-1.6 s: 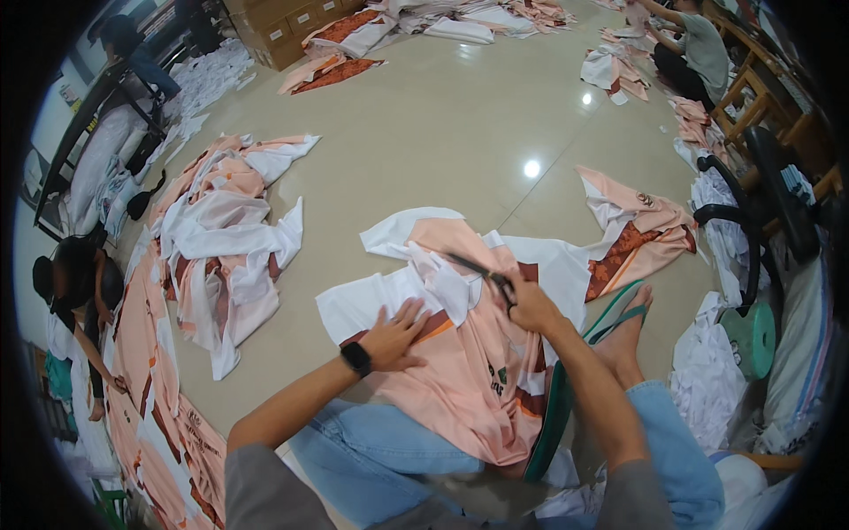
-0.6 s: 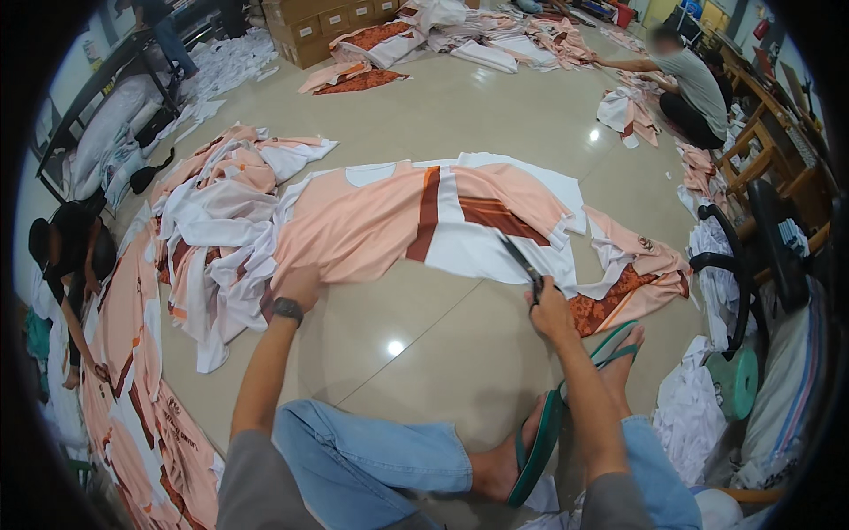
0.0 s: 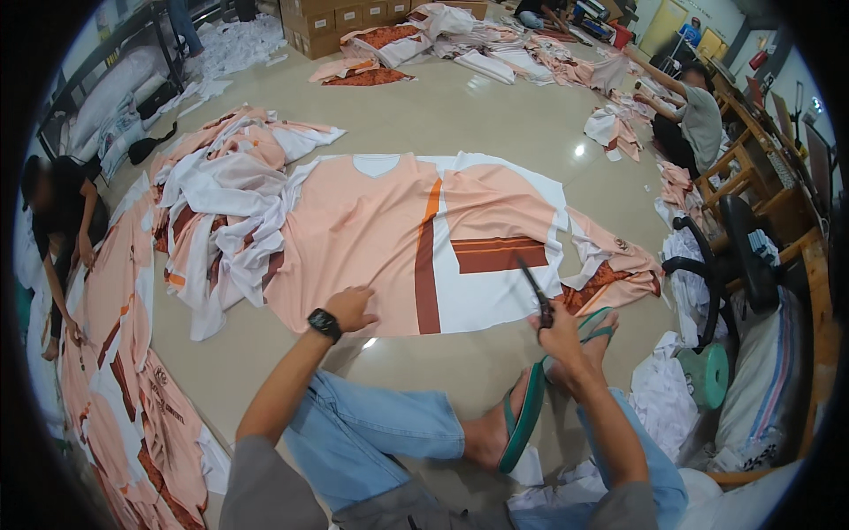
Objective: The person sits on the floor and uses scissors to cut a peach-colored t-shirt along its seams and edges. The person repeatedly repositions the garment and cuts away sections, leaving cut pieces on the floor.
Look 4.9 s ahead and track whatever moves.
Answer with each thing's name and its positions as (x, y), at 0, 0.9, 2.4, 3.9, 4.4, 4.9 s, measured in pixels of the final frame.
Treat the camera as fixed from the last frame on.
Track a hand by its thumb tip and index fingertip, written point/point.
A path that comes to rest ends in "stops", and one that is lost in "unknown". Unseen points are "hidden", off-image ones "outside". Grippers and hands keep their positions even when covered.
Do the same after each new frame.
black scissors: (537, 293) (494, 397) (461, 377) (451, 312) (451, 293) (448, 279)
peach t-shirt panel: (395, 242) (396, 257) stops
left hand: (374, 324)/(367, 294) (437, 350)/(433, 299) unknown
right hand: (530, 319)/(544, 311) (488, 400)/(493, 419) (455, 380)/(454, 400) (447, 316)/(450, 339) (447, 296)/(450, 320) (441, 282)/(449, 306)

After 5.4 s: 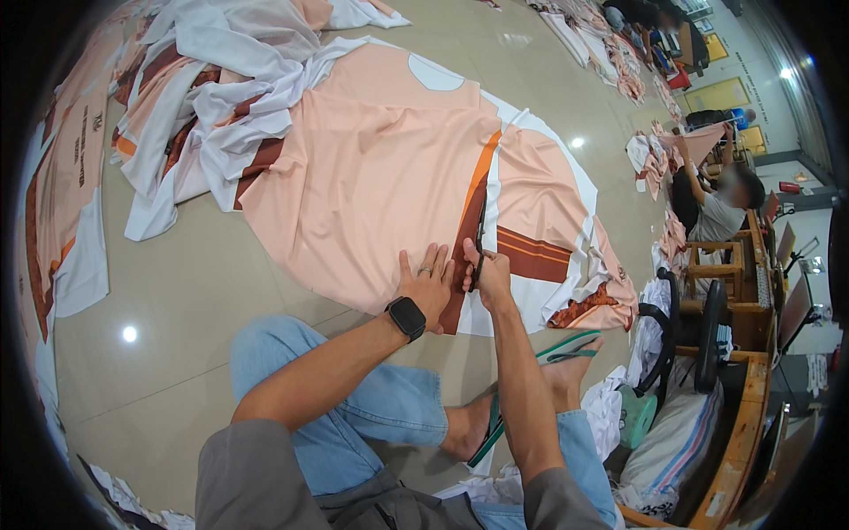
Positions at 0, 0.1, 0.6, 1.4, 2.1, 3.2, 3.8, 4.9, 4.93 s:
black scissors: (480, 236) (478, 234) (482, 215) (491, 198) (494, 291) (534, 298) (529, 292) (471, 324) (470, 324)
peach t-shirt panel: (405, 188) (405, 188) (405, 188) (405, 188) (391, 197) (380, 215) (364, 226) (357, 227) (357, 227)
right hand: (473, 234)/(466, 260) (475, 231)/(466, 258) (482, 213)/(472, 241) (481, 190)/(478, 216) (489, 318)/(506, 309) (515, 320)/(529, 316) (515, 315)/(520, 318) (465, 331)/(458, 349) (464, 332)/(457, 350)

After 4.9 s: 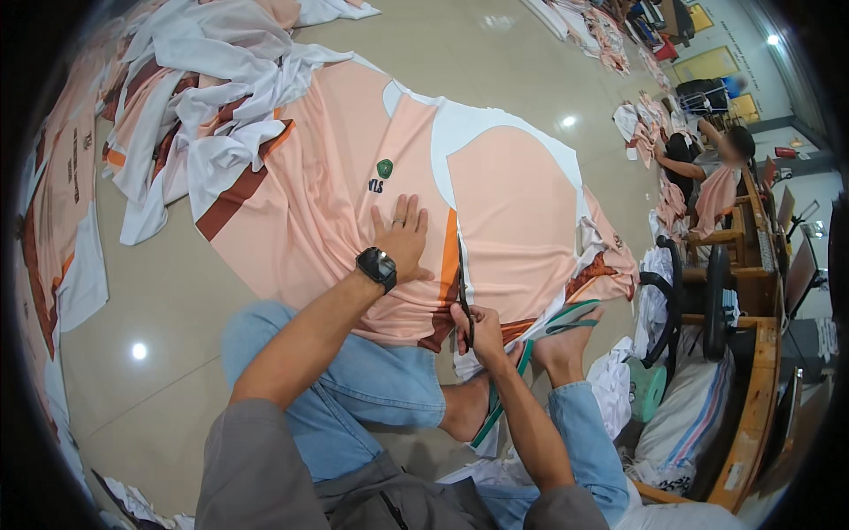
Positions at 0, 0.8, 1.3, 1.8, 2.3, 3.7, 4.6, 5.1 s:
black scissors: (463, 294) (468, 262) (466, 256) (490, 239) (493, 232) (460, 224) (439, 190) (436, 172)
right hand: (457, 302)/(453, 322) (470, 270)/(460, 292) (464, 264)/(457, 285) (497, 250)/(493, 263) (501, 248)/(505, 256) (463, 230)/(462, 253) (438, 194)/(435, 224) (436, 172)/(430, 206)

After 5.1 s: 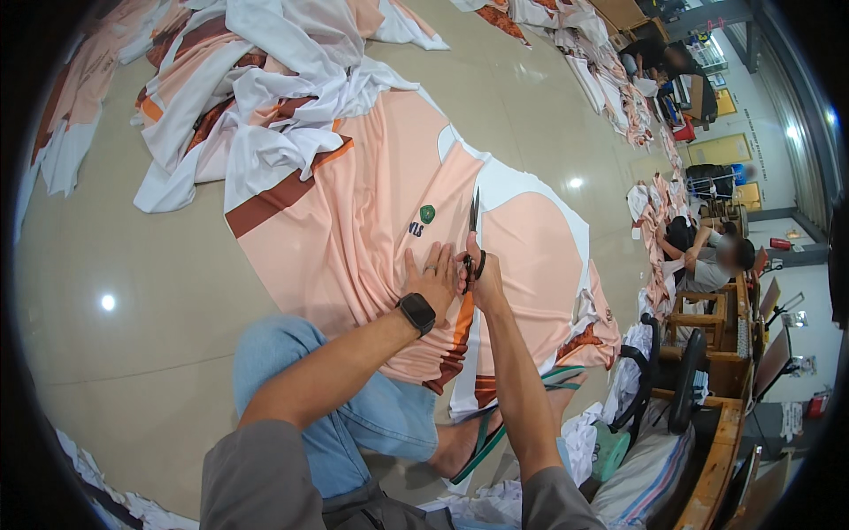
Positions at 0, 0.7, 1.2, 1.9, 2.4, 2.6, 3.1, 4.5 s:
black scissors: (474, 232) (472, 222) (474, 211) (478, 198) (484, 189) (483, 194) (528, 249) (512, 309)
peach t-shirt panel: (370, 236) (370, 236) (370, 236) (370, 236) (370, 236) (370, 236) (373, 231) (356, 220)
peach and white sleeve piece: hidden hidden hidden hidden hidden hidden (543, 295) (539, 321)
right hand: (475, 232)/(459, 261) (466, 212)/(457, 239) (470, 198)/(459, 224) (478, 191)/(464, 216) (487, 180)/(470, 208) (475, 184)/(472, 206) (530, 251)/(514, 265) (500, 338)/(521, 329)

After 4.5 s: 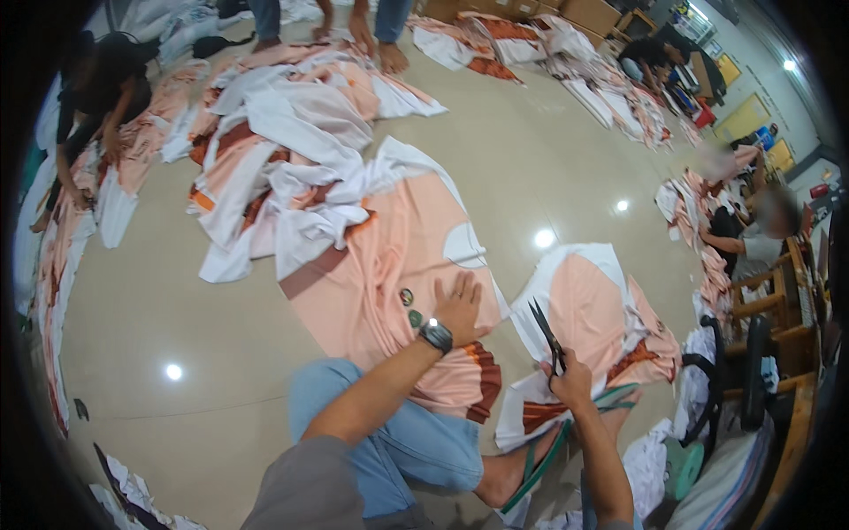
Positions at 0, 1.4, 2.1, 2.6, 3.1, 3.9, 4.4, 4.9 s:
black scissors: (549, 337) (502, 386) (504, 369) (502, 357) (500, 347) (499, 332) stops
right hand: (541, 366)/(562, 354) (495, 396)/(494, 407) (501, 380)/(500, 396) (501, 368)/(497, 386) (501, 355)/(496, 375) (498, 341)/(496, 361) (496, 331)/(495, 352) (486, 334)/(491, 349)

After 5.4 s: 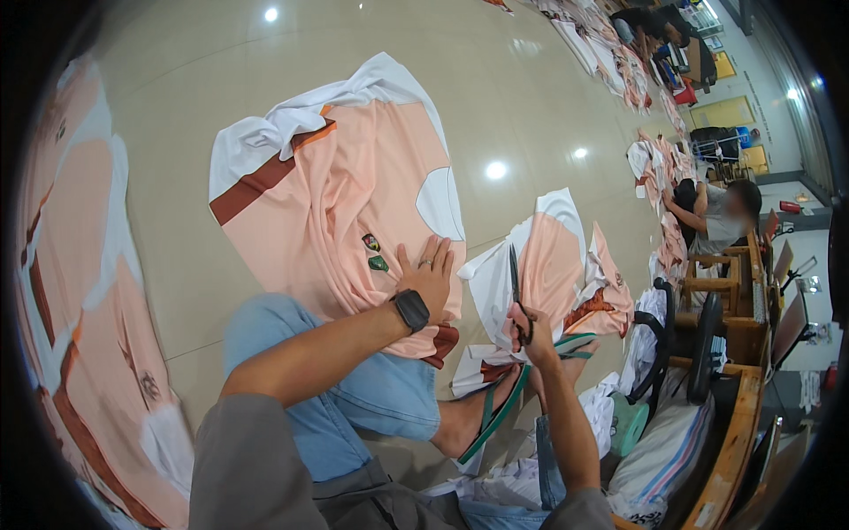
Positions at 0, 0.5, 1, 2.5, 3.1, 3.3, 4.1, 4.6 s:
black scissors: (516, 294) (494, 289) (496, 281) (505, 261) (498, 265) (499, 265) (488, 271) (478, 278)
left hand: (450, 317)/(447, 252) (444, 336)/(453, 286) (444, 335)/(453, 285) (438, 335)/(450, 296) (442, 339)/(450, 295) (442, 340)/(450, 296) (444, 340)/(452, 295) (448, 330)/(456, 292)
right hand: (514, 305)/(508, 318) (500, 305)/(500, 315) (505, 296)/(505, 307) (524, 279)/(526, 274) (518, 285)/(519, 280) (515, 282)/(517, 280) (502, 290)/(506, 290) (487, 301)/(493, 302)

